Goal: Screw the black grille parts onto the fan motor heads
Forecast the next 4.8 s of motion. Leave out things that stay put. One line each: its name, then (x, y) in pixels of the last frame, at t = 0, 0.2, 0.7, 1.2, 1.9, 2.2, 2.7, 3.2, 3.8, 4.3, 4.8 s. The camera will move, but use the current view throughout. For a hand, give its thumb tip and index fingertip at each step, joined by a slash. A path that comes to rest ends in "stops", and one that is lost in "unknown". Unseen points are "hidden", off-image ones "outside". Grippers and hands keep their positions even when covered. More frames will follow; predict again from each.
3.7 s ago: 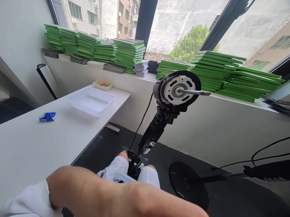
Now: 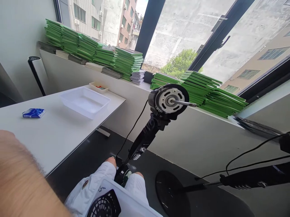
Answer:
black plastic grille: (104, 206) (104, 206) (104, 206) (141, 189) (159, 197) (186, 180) hidden (217, 89) (195, 89) (205, 93) (211, 105)
red-handled screwdriver: hidden hidden hidden outside (177, 174) (202, 183) (235, 164) (212, 113) (195, 106) (194, 110) (153, 150)

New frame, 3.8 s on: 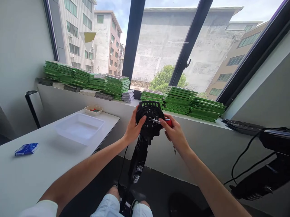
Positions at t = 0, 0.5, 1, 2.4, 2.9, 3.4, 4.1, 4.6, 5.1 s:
black plastic grille: (150, 119) (157, 121) (161, 130) (161, 130) (161, 130) (161, 130) (168, 134) stops
red-handled screwdriver: (168, 123) (169, 126) (148, 169) outside outside outside (196, 146) (198, 147) (201, 151)
left hand: (144, 117)/(140, 105) (148, 117)/(144, 109) (126, 143)/(125, 131) (141, 170)/(142, 167) (138, 169)/(142, 166) unknown
right hand: (160, 117)/(158, 115) (164, 120)/(160, 117) (144, 169)/(142, 162) (148, 209)/(148, 200) unknown

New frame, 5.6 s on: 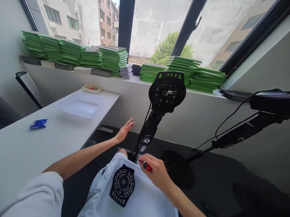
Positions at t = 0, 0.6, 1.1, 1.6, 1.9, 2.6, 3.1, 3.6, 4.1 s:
red-handled screwdriver: (147, 166) (125, 174) (122, 178) (203, 117) (199, 98) (188, 95) stops
small metal screw: hidden hidden hidden (183, 112) (182, 98) hidden hidden hidden hidden
left hand: (129, 124)/(133, 120) (127, 161)/(124, 164) (128, 164)/(124, 168) (152, 117)/(144, 93) (167, 118)/(164, 82) (168, 116)/(164, 81) (171, 113)/(167, 78) (175, 103)/(174, 82) (173, 96)/(173, 83)
right hand: (141, 163)/(137, 162) (123, 174)/(122, 170) (121, 175)/(119, 175) (182, 113)/(182, 116) (182, 96)/(184, 101) (178, 96)/(185, 98) (175, 93)/(180, 88) stops

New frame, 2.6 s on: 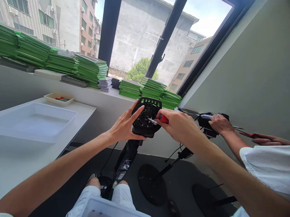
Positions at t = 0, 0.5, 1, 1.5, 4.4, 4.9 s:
white plastic tray: (113, 210) (113, 210) (113, 210) (113, 210) (103, 201) (101, 203)
left hand: (146, 140)/(143, 105) (149, 136)/(145, 102) (152, 126)/(151, 105) (150, 118)/(150, 106) outside outside
right hand: (155, 119)/(160, 121) (152, 116)/(156, 110) stops

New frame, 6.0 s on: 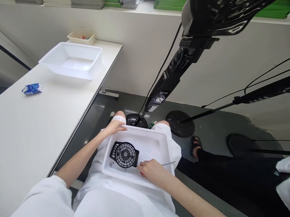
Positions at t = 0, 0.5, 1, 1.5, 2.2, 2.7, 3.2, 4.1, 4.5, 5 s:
black plastic grille: (224, 12) (224, 12) (224, 12) (224, 12) (251, 8) (246, 16) (241, 17) (235, 17) (235, 18) (238, 16)
black plastic grille: (125, 154) (130, 143) stops
red-handled screwdriver: (146, 172) (143, 170) (158, 153) hidden outside outside outside outside hidden hidden
white plastic tray: (138, 157) (140, 156) (138, 150) (153, 125) stops
left hand: (127, 129)/(120, 130) (128, 128)/(125, 129) (131, 127)/(131, 128) (192, 60)/(198, 12) unknown
right hand: (144, 171)/(143, 172) (142, 171)/(141, 170) (151, 150)/(150, 149) unknown

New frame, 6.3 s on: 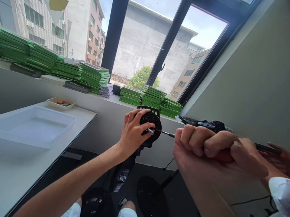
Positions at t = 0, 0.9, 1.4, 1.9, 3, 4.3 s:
red-handled screwdriver: (215, 153) (202, 160) (172, 140) (184, 134) (186, 136) (184, 135)
left hand: (151, 128)/(154, 126) (150, 129)/(152, 127) (149, 127)/(152, 125) (148, 131)/(144, 101) (147, 131)/(146, 102) (146, 130)/(145, 104)
right hand: (229, 138)/(209, 158) (211, 149)/(201, 166) (208, 154)/(184, 151) (174, 136)/(192, 136) (183, 145)/(194, 130) (176, 143)/(194, 133)

